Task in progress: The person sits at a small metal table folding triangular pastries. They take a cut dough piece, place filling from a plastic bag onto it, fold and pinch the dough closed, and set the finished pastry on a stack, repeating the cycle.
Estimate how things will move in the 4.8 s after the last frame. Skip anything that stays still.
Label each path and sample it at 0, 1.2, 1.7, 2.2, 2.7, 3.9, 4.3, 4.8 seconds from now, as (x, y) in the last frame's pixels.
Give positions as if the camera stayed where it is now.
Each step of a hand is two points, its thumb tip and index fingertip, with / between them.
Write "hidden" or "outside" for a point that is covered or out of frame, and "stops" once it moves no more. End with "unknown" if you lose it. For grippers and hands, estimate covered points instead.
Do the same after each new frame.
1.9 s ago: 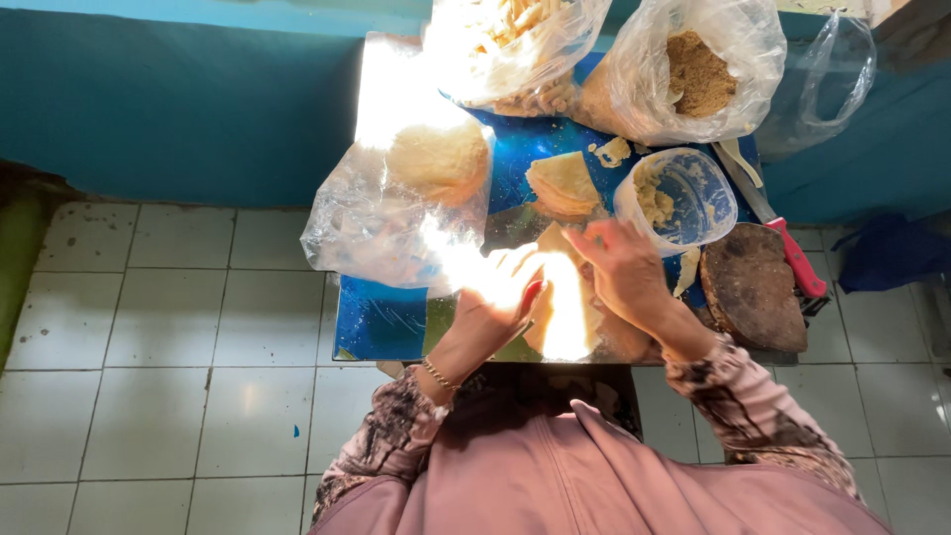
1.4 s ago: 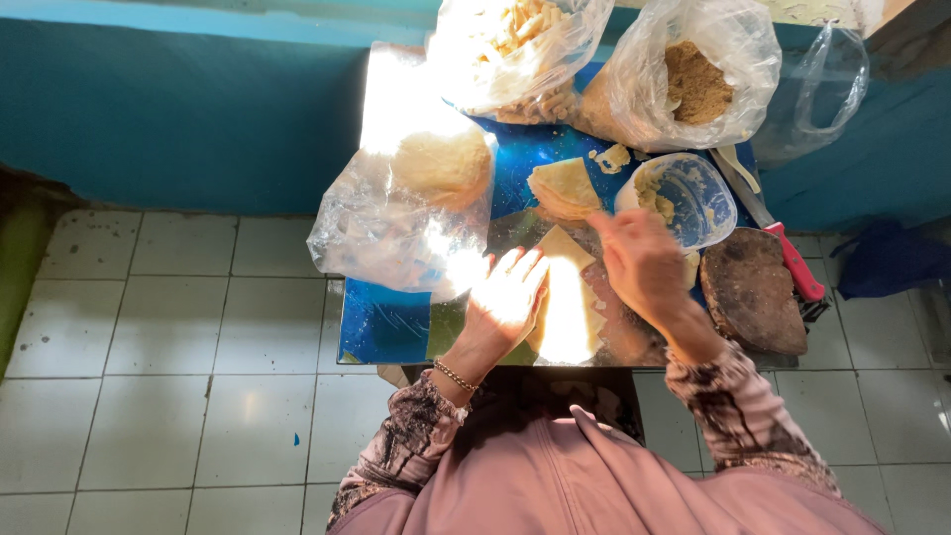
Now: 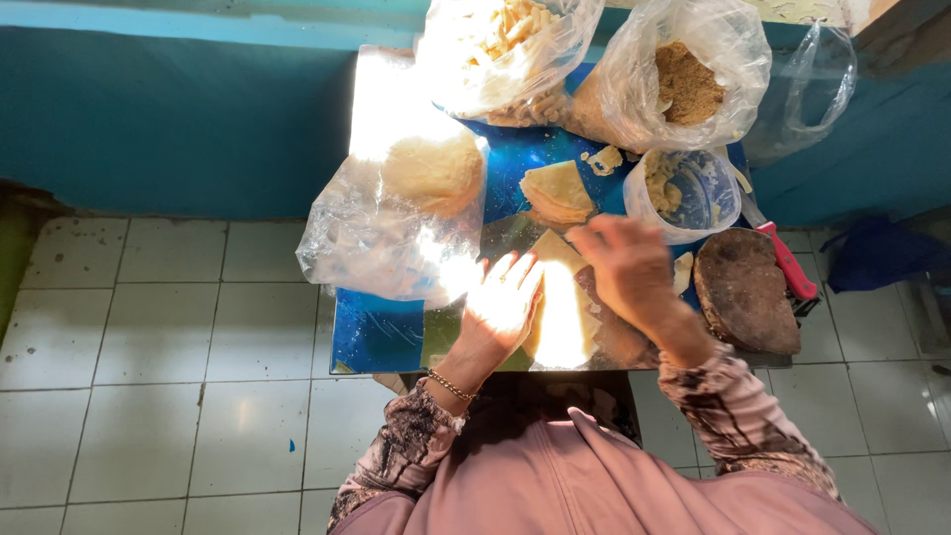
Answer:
small pale plastic spoon: (664, 108) (664, 108) (664, 108) (664, 108) hidden (672, 102) (685, 91) (595, 309)
left hand: (537, 290)/(538, 264) (538, 292)/(538, 264) (536, 291)/(537, 262) (534, 301)/(536, 269) (518, 321)/(518, 301) (514, 331)/(517, 314) (513, 336)/(517, 320) (520, 343)/(524, 328)
right hand: (599, 251)/(580, 232) (585, 277)/(573, 251) (667, 238)/(658, 206) (705, 229)/(691, 217) (649, 111)/(670, 103) (693, 101)/(687, 91) (713, 94)/(709, 98) (620, 302)/(614, 301)

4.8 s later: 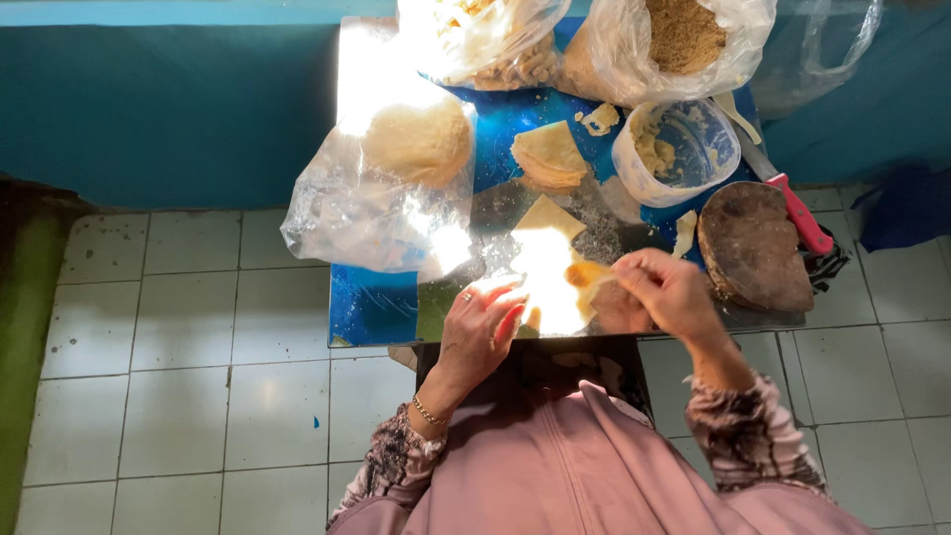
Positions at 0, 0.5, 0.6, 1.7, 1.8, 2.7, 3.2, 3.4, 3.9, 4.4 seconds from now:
small pale plastic spoon: (594, 275) (575, 306) (576, 309) (704, 58) stops
triangular dough wrapper: (556, 312) (556, 314) (556, 316) (557, 315) (559, 317) (558, 316) (558, 303) (558, 290) (556, 286) (557, 277)
left hand: (520, 313)/(523, 298) (542, 323)/(550, 307) (536, 320)/(541, 307) (534, 321)/(525, 310) (534, 320)/(528, 307) (538, 319)/(538, 311) (544, 308)/(543, 299) (545, 288)/(540, 289) (544, 296)/(543, 285) (546, 281)/(544, 267)
right hand: (622, 268)/(616, 267) (601, 313)/(599, 300) (604, 316)/(603, 304) (606, 297)/(613, 288) (593, 315)/(603, 301) (567, 325)/(578, 302) (566, 294)/(574, 289) (567, 290)/(573, 281) (571, 280)/(576, 273) (571, 283)/(573, 278)

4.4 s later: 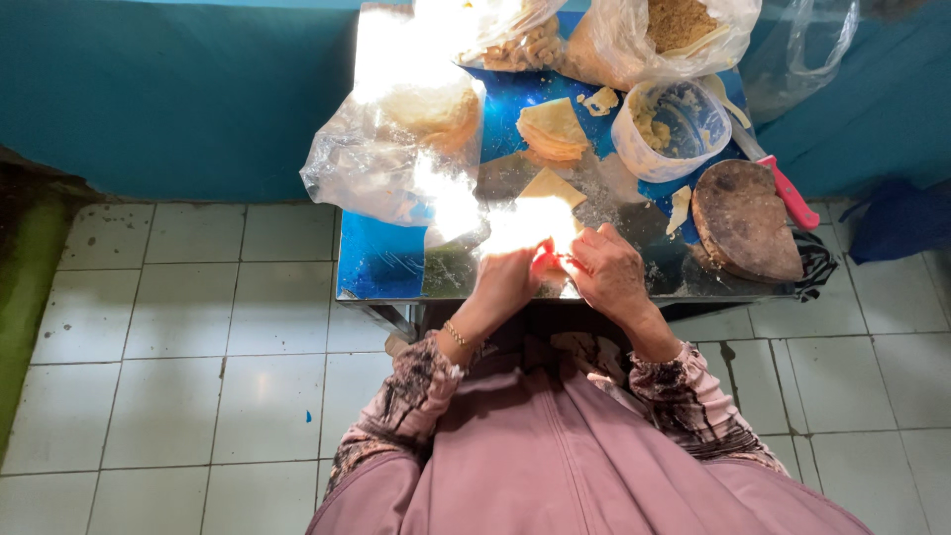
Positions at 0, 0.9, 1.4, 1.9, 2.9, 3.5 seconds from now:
triangular dough wrapper: (557, 253) (557, 245) (559, 239) (559, 222) hidden hidden
left hand: (546, 262)/(544, 250) (546, 253)/(539, 252) (547, 250)/(543, 237) (546, 240)/(540, 226) (540, 265)/(541, 258) (466, 265)/(464, 253)
right hand: (571, 261)/(573, 256) (571, 261)/(574, 252) (574, 252)/(574, 238) (575, 237)/(574, 223) (618, 34)/(614, 32) (687, 165)/(702, 132)

